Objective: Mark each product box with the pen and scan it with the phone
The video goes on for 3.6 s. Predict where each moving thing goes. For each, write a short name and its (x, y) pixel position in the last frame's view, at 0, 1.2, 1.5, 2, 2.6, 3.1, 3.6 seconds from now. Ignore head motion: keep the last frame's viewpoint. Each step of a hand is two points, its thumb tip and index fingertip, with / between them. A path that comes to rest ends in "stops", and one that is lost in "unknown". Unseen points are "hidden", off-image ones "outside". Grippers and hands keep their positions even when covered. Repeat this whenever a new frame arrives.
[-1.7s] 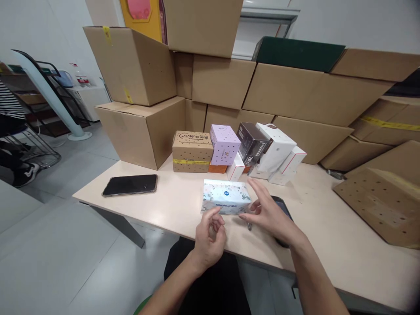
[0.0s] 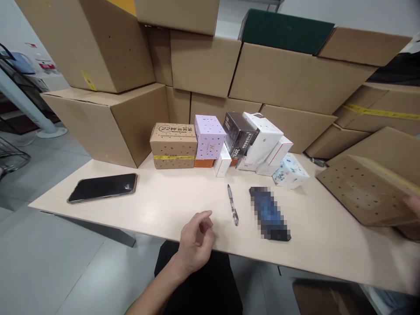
flat dotted cardboard box with yellow tape: hidden (280, 183) (180, 212) (186, 202) (182, 193) (187, 190) (186, 185)
left hand: (207, 229)/(211, 213) (178, 224)/(172, 213) (111, 222)/(118, 204) (126, 221)/(136, 202) (138, 209)/(139, 192) (149, 215)/(142, 201) (151, 215)/(149, 200)

